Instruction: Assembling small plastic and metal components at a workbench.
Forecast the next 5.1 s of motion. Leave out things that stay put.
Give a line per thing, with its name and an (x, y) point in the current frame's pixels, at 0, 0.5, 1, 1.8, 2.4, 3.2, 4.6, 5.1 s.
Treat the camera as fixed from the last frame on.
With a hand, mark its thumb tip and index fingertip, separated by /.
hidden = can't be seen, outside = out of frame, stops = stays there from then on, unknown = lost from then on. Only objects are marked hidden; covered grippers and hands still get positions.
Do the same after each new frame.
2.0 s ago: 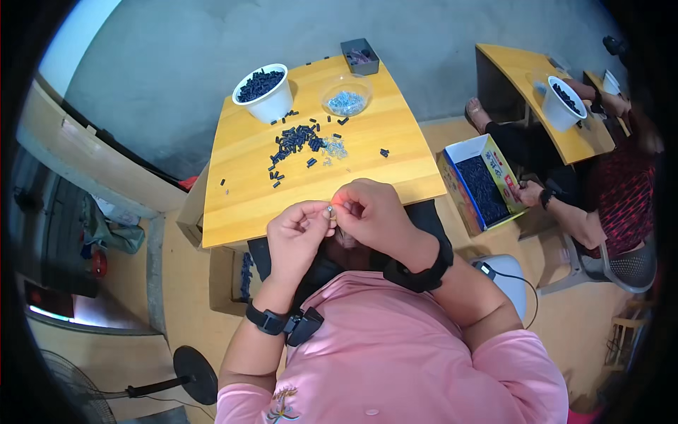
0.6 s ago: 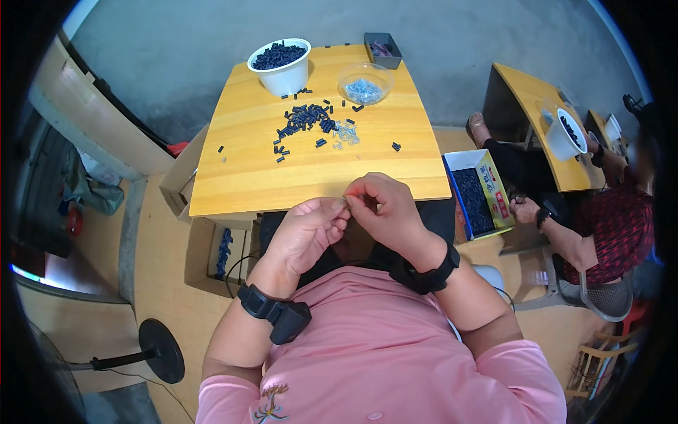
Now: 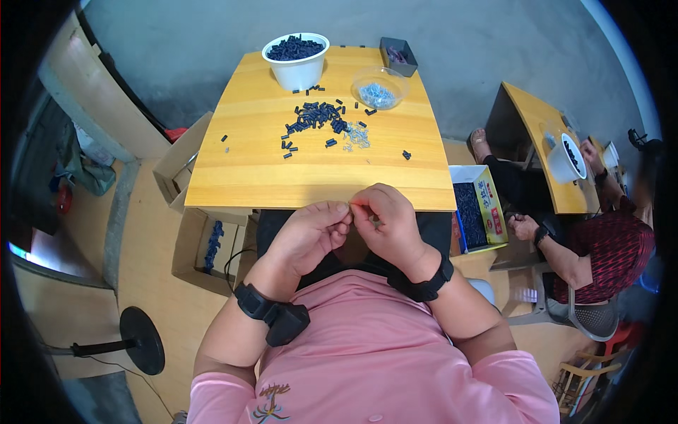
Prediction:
small tangled metal springs: (350, 207) (362, 199) (360, 198) (347, 188) (350, 188) (342, 190) (349, 185) (349, 180)
left hand: (340, 203)/(347, 209) (355, 198)/(359, 201) (352, 201)/(358, 197) (344, 191)/(343, 186) (343, 186)/(348, 189) (333, 192)/(340, 193) (343, 186)/(345, 186) (345, 184)/(346, 175)
right hand: (357, 210)/(359, 203) (367, 201)/(371, 197) (368, 200)/(371, 195) (356, 190)/(357, 184) (356, 185)/(357, 175) (352, 191)/(348, 180) (355, 189)/(353, 180) (358, 187)/(357, 179)

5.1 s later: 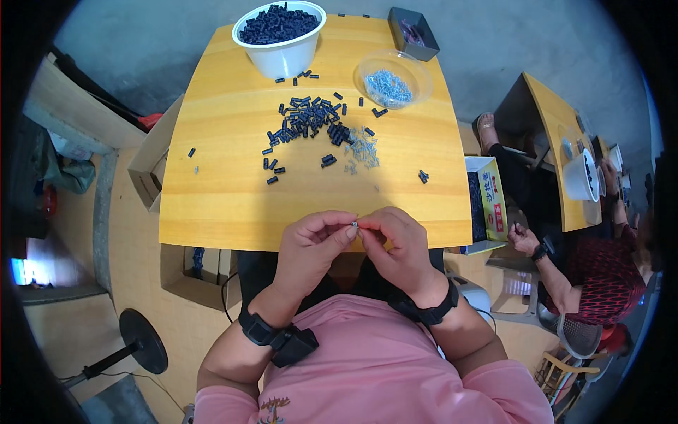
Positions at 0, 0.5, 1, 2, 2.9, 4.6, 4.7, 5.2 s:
small tangled metal springs: (355, 224) (353, 231) (352, 229) (347, 231) (340, 224) (336, 224) (334, 226) hidden
left hand: (350, 230)/(351, 217) (349, 238)/(352, 223) (348, 235)/(349, 220) (341, 236)/(343, 221) (336, 229)/(336, 214) (331, 227)/(329, 220) (330, 230)/(329, 223) (330, 239)/(320, 243)
right hand: (365, 232)/(366, 225) (362, 235)/(361, 230) (360, 234)/(361, 228) (358, 231)/(357, 226) (351, 228)/(349, 222) (343, 229)/(344, 221) (343, 231)/(344, 223) (341, 246)/(344, 237)

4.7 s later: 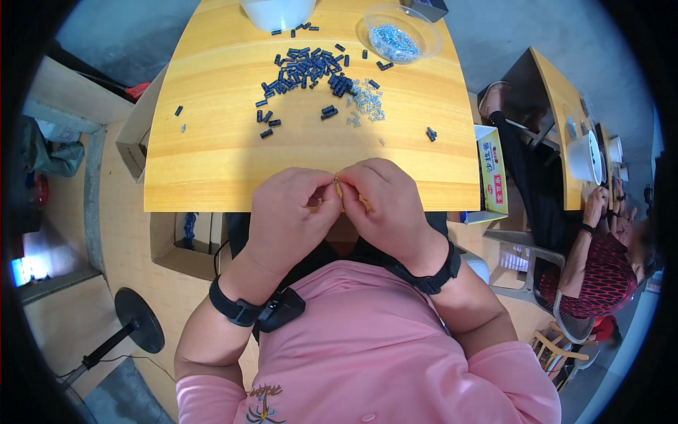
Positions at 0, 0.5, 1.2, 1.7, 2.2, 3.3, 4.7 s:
small tangled metal springs: (337, 182) hidden hidden (332, 209) (336, 183) stops
left hand: (332, 187)/(331, 180) (331, 198)/(321, 202) (326, 209)/(322, 205) (324, 209)/(322, 208) (330, 188)/(333, 182) (334, 195)/(336, 186) (329, 188)/(332, 180)
right hand: (346, 188)/(348, 179) (344, 205)/(347, 195) (340, 206)/(341, 201) (344, 210)/(344, 206) (346, 192)/(348, 185) (350, 194)/(346, 184) (346, 191)/(343, 179)

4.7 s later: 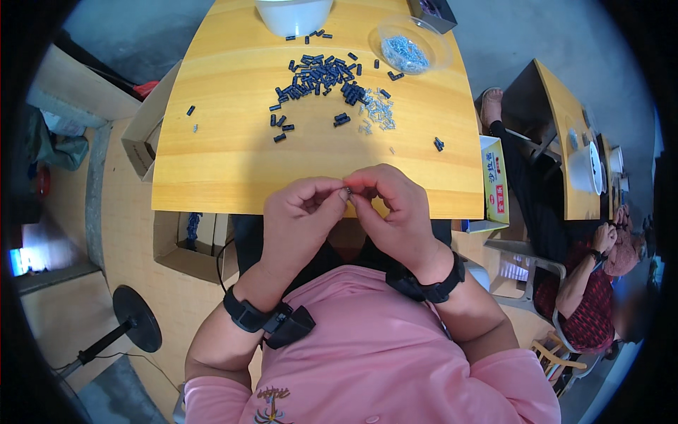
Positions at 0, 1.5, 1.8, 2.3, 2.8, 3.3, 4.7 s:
small tangled metal springs: (349, 191) (351, 192) (349, 193) (346, 187) (365, 175) (355, 184) (348, 184)
left hand: (341, 193)/(344, 186) (346, 197)/(348, 188) (343, 197)/(344, 188) (340, 183)/(344, 184) (331, 177)/(343, 179) (346, 183)/(354, 182) (341, 193)/(341, 186)
right hand: (357, 197)/(356, 186) (358, 196)/(354, 175) (359, 197)/(351, 184) (357, 192)/(351, 180) (372, 182)/(369, 171) (367, 191)/(361, 178) (357, 182)/(351, 184)

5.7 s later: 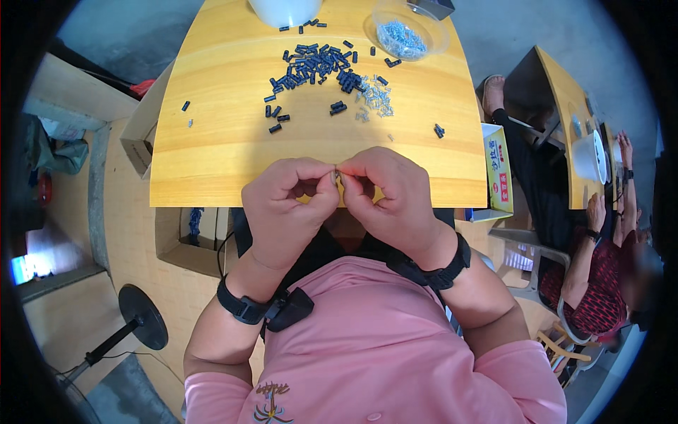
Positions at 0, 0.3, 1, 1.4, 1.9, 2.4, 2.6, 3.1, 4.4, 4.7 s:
small tangled metal springs: (337, 174) (339, 181) (343, 183) (345, 183) (343, 183) (342, 181) (340, 185) (337, 193) (338, 216) (336, 212)
left hand: (330, 178)/(326, 170) (327, 174)/(329, 173) (334, 180)/(342, 185) (339, 183)/(346, 185) (331, 180)/(338, 191) (328, 182)/(339, 192) (331, 188)/(341, 194) (333, 201)/(333, 188) (324, 212)/(329, 208) (326, 217)/(339, 234)
right hand: (347, 182)/(351, 172) (351, 184)/(351, 175) (353, 181)/(352, 174) (355, 185)/(358, 178) (354, 188)/(355, 178) (351, 187)/(352, 177) (352, 188)/(354, 180) (348, 198)/(351, 189) (352, 220)/(354, 213) (349, 210)/(347, 200)

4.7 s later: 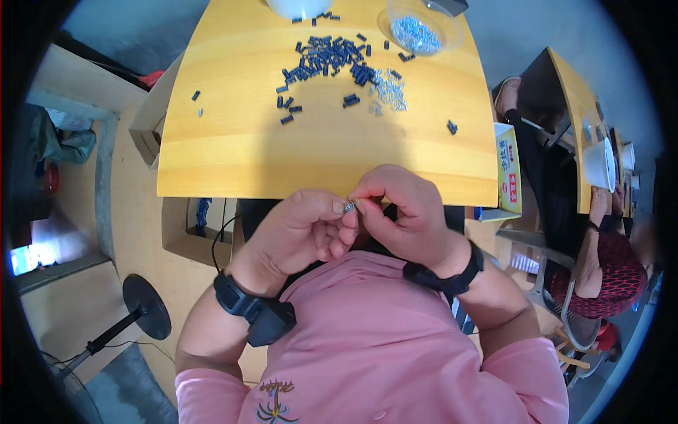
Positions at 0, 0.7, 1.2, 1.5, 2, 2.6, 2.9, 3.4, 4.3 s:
small tangled metal springs: (349, 207) (353, 183) (350, 187) (356, 180) (362, 168) (371, 167) (368, 166) (388, 170) (366, 173)
left hand: (339, 212)/(351, 229) (344, 185)/(342, 204) (337, 178)/(346, 214) (341, 184)/(346, 215) (355, 176)/(356, 174) (357, 173)/(357, 167) (357, 174)/(359, 160) (373, 175)/(373, 162) (357, 170)/(358, 163)
right hand: (362, 205)/(361, 195) (363, 181)/(364, 173) (365, 184)/(368, 177) (369, 184)/(369, 176) (372, 171)/(378, 168) (374, 168)/(374, 170) (371, 169)/(372, 168) (397, 171)/(397, 170) (370, 180)/(366, 168)

